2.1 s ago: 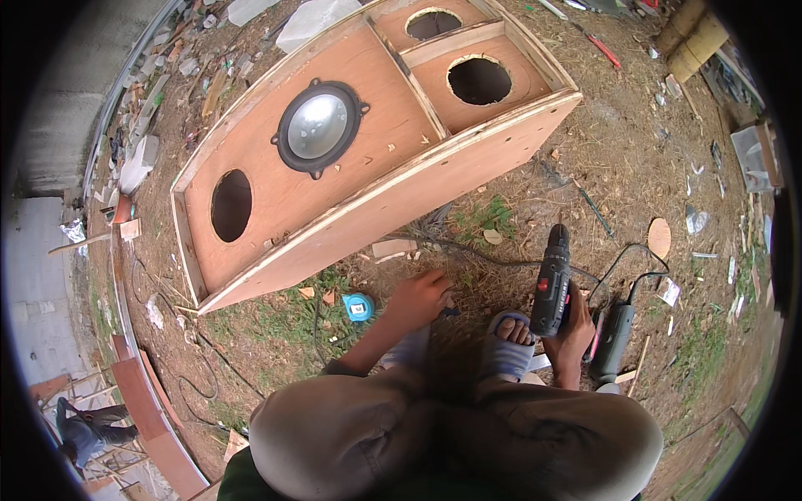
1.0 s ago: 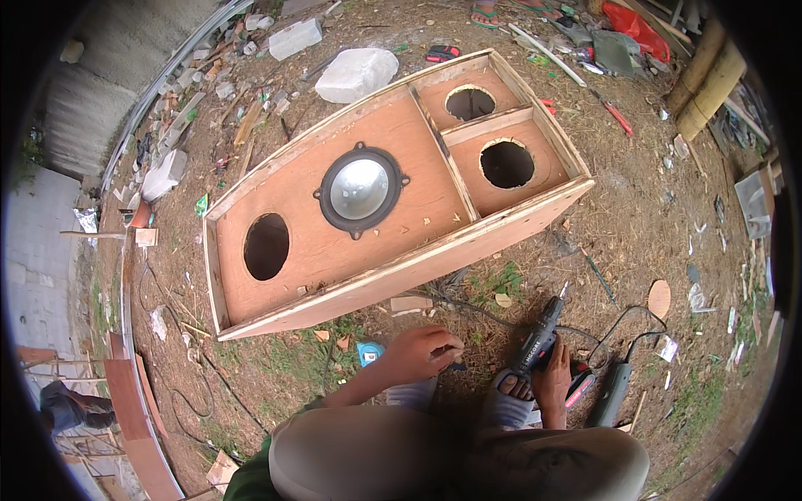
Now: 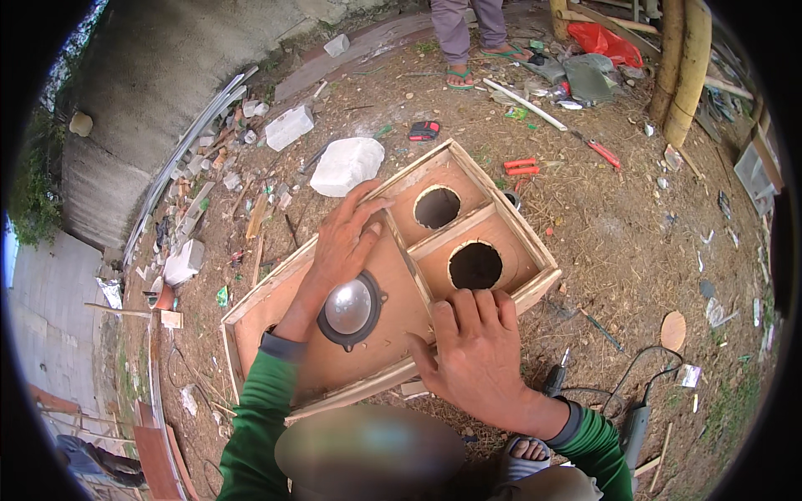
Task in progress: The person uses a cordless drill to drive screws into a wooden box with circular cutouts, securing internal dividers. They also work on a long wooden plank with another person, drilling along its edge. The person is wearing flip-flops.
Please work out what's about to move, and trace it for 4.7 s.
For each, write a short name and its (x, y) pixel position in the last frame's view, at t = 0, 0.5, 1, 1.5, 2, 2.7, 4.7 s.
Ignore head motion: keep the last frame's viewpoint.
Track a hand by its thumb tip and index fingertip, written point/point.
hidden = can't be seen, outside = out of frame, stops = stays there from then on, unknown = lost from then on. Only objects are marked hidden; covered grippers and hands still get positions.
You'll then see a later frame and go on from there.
right hand: (424, 337)/(441, 315) (439, 330)/(443, 319) (437, 329)/(443, 317) (470, 365)/(459, 345) (458, 360)/(451, 346) (455, 352)/(451, 340) (444, 329)/(449, 337)

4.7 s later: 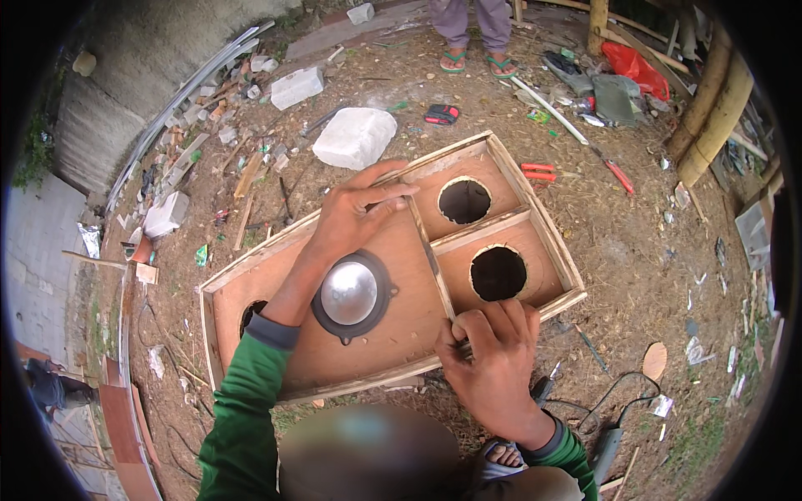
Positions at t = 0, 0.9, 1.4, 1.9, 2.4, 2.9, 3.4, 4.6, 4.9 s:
black and red cordless drill: (541, 391) (541, 391) (541, 391) (541, 391) (541, 391) (541, 391) (541, 391) (526, 413) (527, 410)
left hand: (399, 207)/(413, 189) (416, 179)/(402, 157) (416, 176)/(406, 160) (410, 180)/(404, 170) (410, 179)/(401, 164) (412, 177)/(401, 165) (407, 175)/(398, 163) (329, 125)/(342, 119) (439, 450)/(440, 445)
right hand: (456, 328)/(464, 338) (487, 320)/(495, 321) (470, 327)/(481, 321) (458, 311)/(469, 303) (457, 310)/(465, 303) (554, 326)/(556, 319) (549, 429)/(555, 417) (526, 432)/(548, 403) (526, 430)/(549, 401)

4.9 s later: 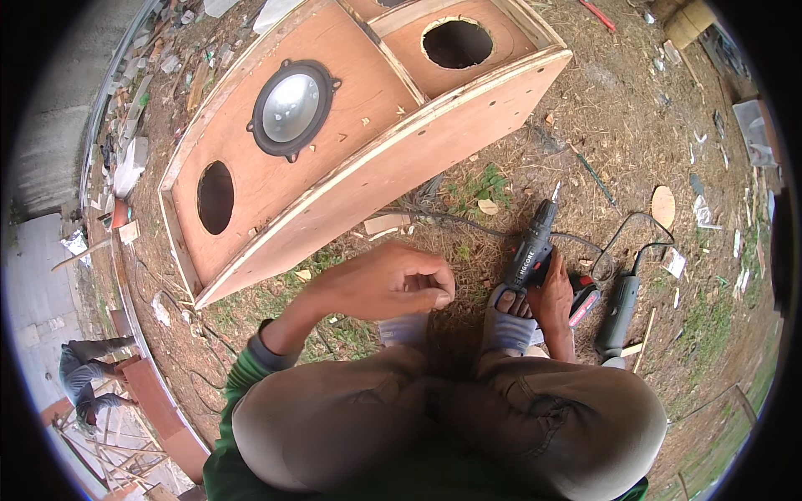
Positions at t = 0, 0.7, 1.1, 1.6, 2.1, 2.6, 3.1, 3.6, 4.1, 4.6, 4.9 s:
black and red cordless drill: (533, 248) (579, 274) (591, 321) (557, 315) (553, 307) (541, 309) (563, 302) (544, 319) (525, 327) (518, 329) (508, 345)
left hand: (434, 294)/(436, 289) (441, 267)/(435, 262) (443, 262)/(439, 254) (443, 257)/(445, 259) (424, 268)/(431, 266) (438, 233)/(444, 229) (457, 251)/(454, 242) (440, 234)/(446, 224) (431, 215)/(445, 218) stops
right hand: (534, 280)/(556, 246) (532, 284)/(571, 258) (529, 296)/(547, 277) (513, 309)/(526, 299) (513, 311)/(519, 301) (506, 309)/(510, 294) (524, 307)/(527, 307) (505, 323)/(509, 306) (497, 326)/(502, 307) (499, 323)/(504, 305) (514, 319)/(511, 288)

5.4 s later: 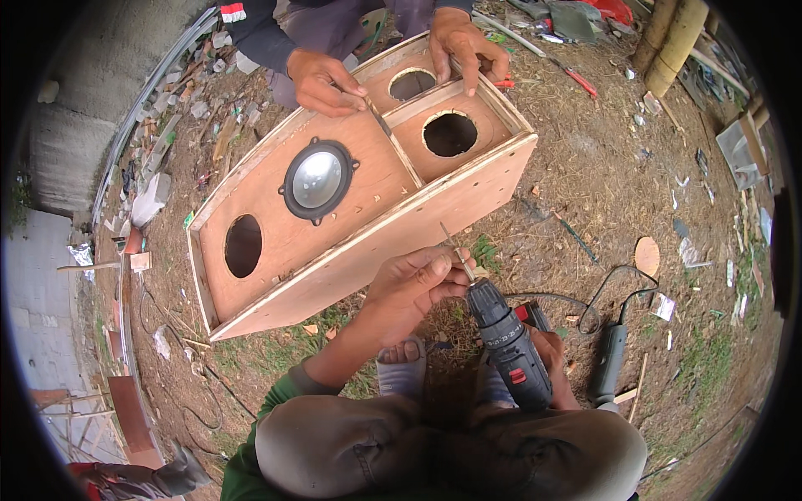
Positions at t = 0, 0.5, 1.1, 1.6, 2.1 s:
long metal screw: (446, 233) (438, 218) stops
left hand: (442, 261)/(456, 265) (419, 216)/(405, 195) (415, 215)/(404, 198) stops

